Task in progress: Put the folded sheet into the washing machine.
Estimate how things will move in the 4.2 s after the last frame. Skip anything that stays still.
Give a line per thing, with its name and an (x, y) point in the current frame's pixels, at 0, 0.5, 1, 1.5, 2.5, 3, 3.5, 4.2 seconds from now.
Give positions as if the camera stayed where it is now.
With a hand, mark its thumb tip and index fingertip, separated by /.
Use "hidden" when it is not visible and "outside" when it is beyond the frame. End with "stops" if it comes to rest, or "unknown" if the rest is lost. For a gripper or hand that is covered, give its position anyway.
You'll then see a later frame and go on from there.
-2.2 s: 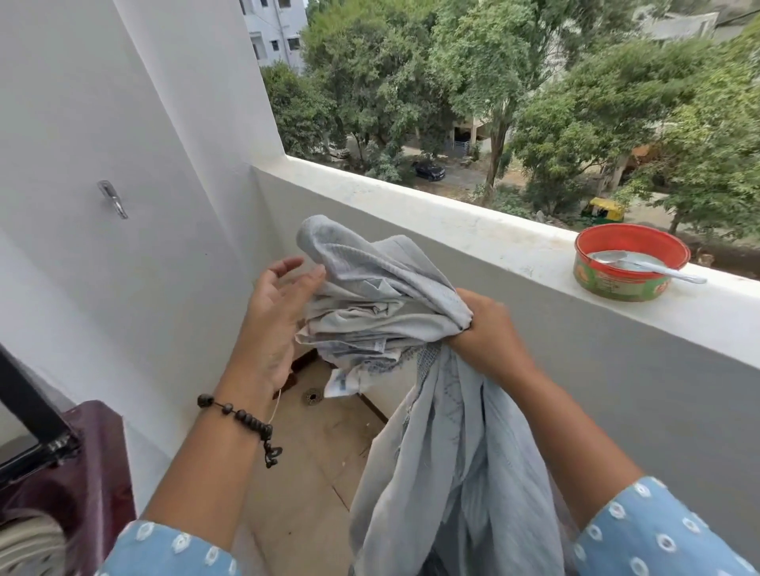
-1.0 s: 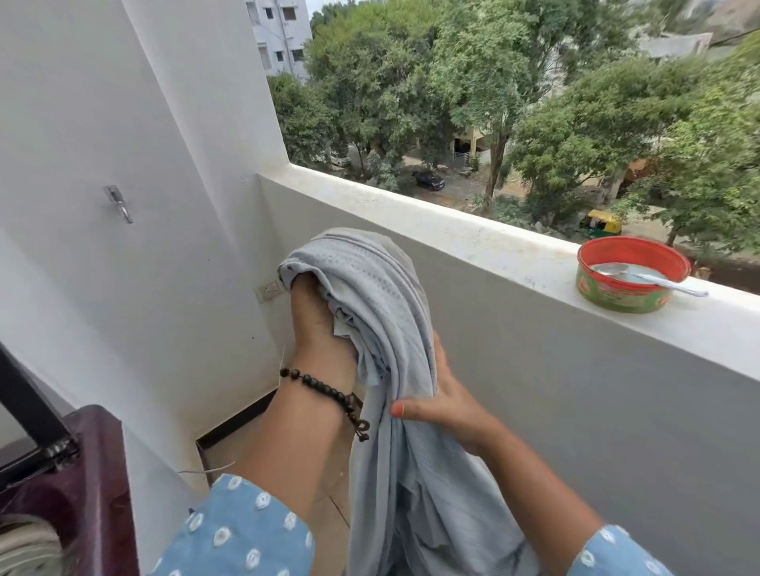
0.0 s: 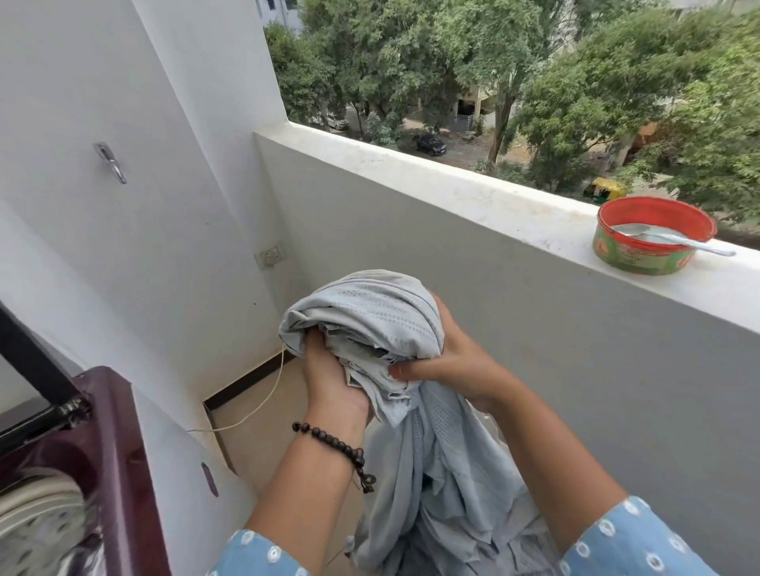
light grey sheet: (404, 398) (442, 446) (424, 403) (395, 326) (394, 373) (387, 222) (411, 263) (397, 314)
left hand: (325, 306)/(360, 293) (428, 421)/(381, 276) (401, 318)/(352, 240) (321, 222)/(342, 225) (403, 311)/(358, 205) (280, 69)/(230, 62) (345, 207)/(327, 201) (395, 251)/(343, 140)
right hand: (397, 381)/(407, 292) (440, 392)/(394, 309) (449, 384)/(442, 281) (409, 344)/(415, 293) (420, 332)/(427, 238) (440, 296)/(463, 212) (456, 252)/(482, 187) (405, 251)/(429, 129)

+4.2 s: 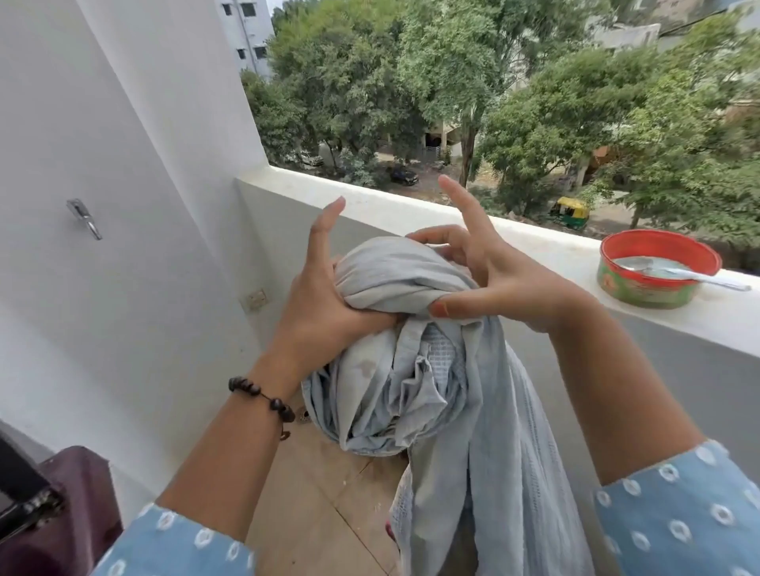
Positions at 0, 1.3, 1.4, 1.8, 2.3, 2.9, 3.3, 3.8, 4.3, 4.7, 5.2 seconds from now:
light grey sheet: (422, 380) (379, 270) (371, 271) (386, 291) (465, 332) (441, 366) (376, 247) (384, 282) (449, 350) (449, 394) (377, 307)
left hand: (414, 313)/(348, 199) (248, 202)/(266, 205) (257, 204)/(271, 198) (297, 216)/(304, 222) (350, 348)/(282, 248) (419, 289)/(342, 211) (241, 149)/(223, 140) (267, 267)/(291, 235) (296, 355)/(249, 238) (425, 371)/(367, 229) (275, 224)/(194, 168)
right hand: (425, 312)/(436, 183) (459, 242)/(454, 211) (447, 286)/(439, 242) (433, 351)/(438, 294) (469, 283)/(457, 220) (476, 330)/(480, 232) (453, 340)/(458, 257) (478, 290)/(432, 238) (485, 291)/(444, 222) (429, 321)/(402, 217) (451, 335)/(441, 320)

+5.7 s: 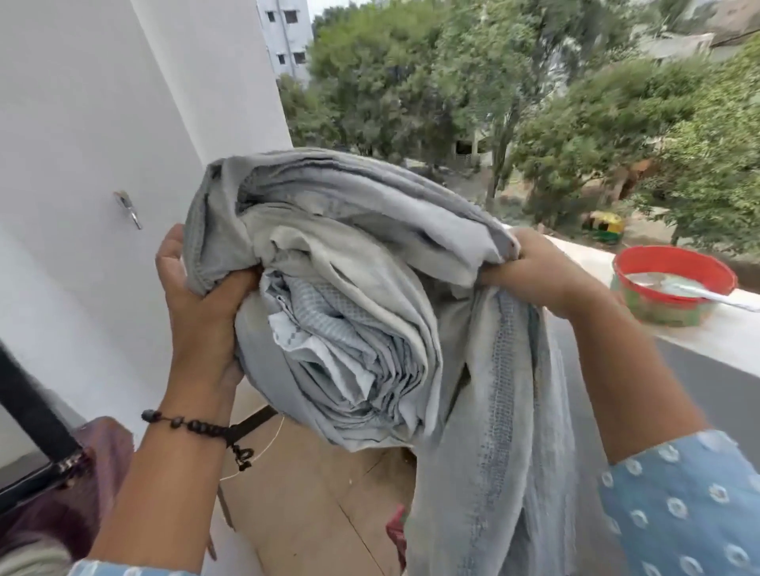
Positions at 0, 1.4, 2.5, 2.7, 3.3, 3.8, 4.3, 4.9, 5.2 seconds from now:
light grey sheet: (380, 321) (418, 371) (340, 269) (353, 301) (263, 450) (95, 471) outside outside outside
left hand: (260, 267)/(203, 226) (383, 385)/(333, 219) outside/(218, 25) (274, 299)/(268, 287) (238, 481)/(177, 326) outside outside outside outside
right hand: (468, 279)/(463, 269) (423, 315)/(384, 245) unknown

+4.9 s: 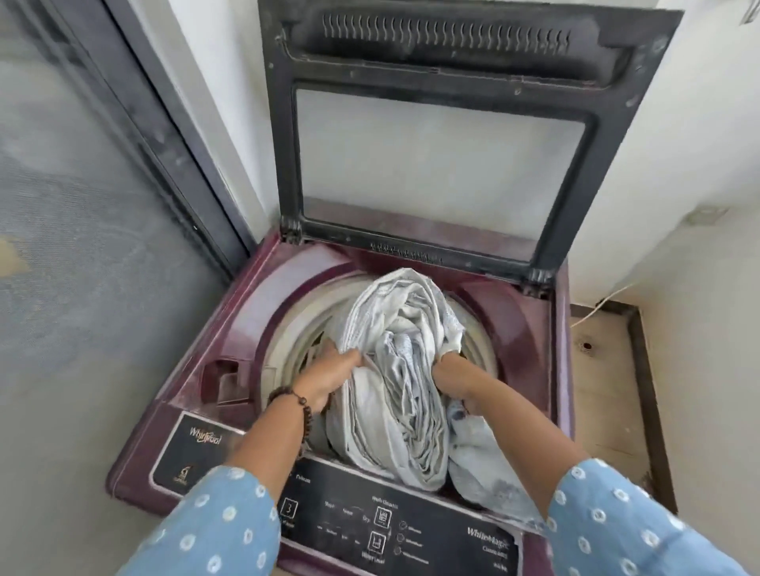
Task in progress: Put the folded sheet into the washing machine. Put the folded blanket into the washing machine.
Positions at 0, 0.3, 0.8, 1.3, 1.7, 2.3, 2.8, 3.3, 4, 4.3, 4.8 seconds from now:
light grey sheet: (398, 380) (383, 378) (386, 410) (406, 417) (406, 417) (406, 417) hidden hidden hidden hidden hidden
left hand: (367, 357)/(339, 341) (358, 349)/(338, 332) (372, 350)/(347, 337) (402, 356)/(404, 345) (528, 363)/(543, 353) outside outside outside outside outside outside
right hand: (437, 364)/(437, 372) (423, 368)/(419, 370) (414, 363)/(416, 344) (437, 358)/(427, 352) (530, 389)/(513, 377) outside outside outside outside outside unknown

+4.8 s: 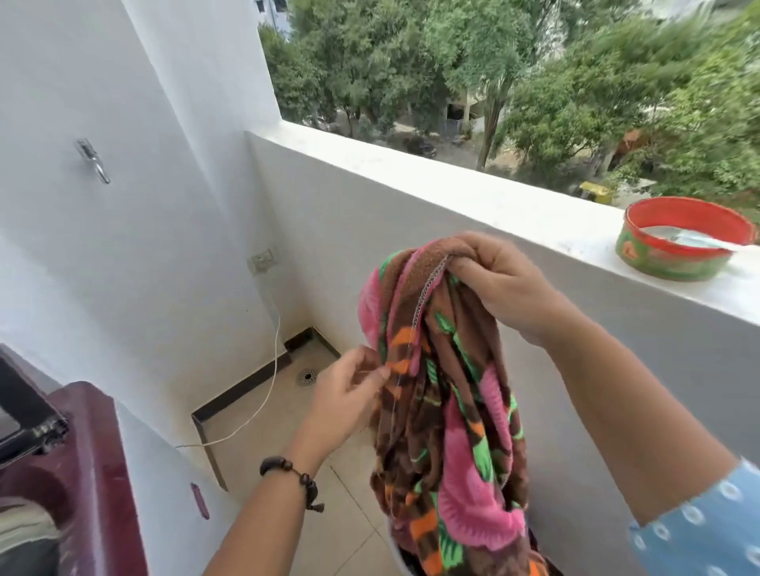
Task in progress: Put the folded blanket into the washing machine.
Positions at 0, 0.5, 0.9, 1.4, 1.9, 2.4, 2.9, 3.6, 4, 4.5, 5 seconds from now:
brown and pink floral blanket: (445, 416) (499, 430) (426, 394) (436, 393) (531, 392) (465, 367) (495, 386) (442, 338) (426, 312) (525, 479) (518, 485)
left hand: (394, 366)/(388, 364) (427, 273)/(435, 271) (320, 160)/(347, 142) (401, 162)/(432, 167) (478, 299)/(461, 165) (442, 123)/(458, 127) (440, 263)/(430, 224) (404, 212)/(431, 216) (388, 231)/(414, 247) (465, 397)/(465, 356) (522, 340)/(501, 300)
right hand: (448, 256)/(426, 265) (475, 239)/(481, 245) (529, 417)/(520, 424) (473, 349)/(470, 350) (519, 215)/(535, 207) (484, 412)/(475, 389) (578, 206)/(573, 240) (552, 344)/(537, 305) (517, 379)/(488, 365) (505, 277)/(504, 308) (485, 303)/(463, 320)

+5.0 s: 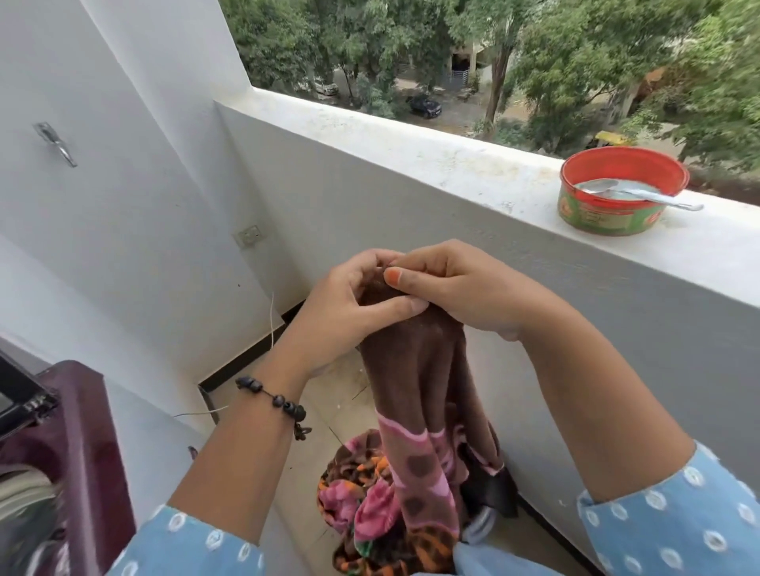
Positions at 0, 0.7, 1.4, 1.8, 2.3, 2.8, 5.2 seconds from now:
brown and pink floral blanket: (416, 439) (320, 390) (286, 395) (269, 403) (223, 416) (184, 349) (293, 300)
left hand: (425, 305)/(414, 265) (73, 240)/(87, 237) (233, 252)/(248, 253) (238, 274)/(241, 283) (230, 241)/(237, 235) (73, 165)/(79, 157) unknown
right hand: (388, 270)/(370, 287) (436, 372)/(448, 371) (323, 237)/(302, 238) (264, 308)/(267, 269) (234, 331)/(208, 269) (248, 375)/(262, 363) (466, 151)/(445, 132)

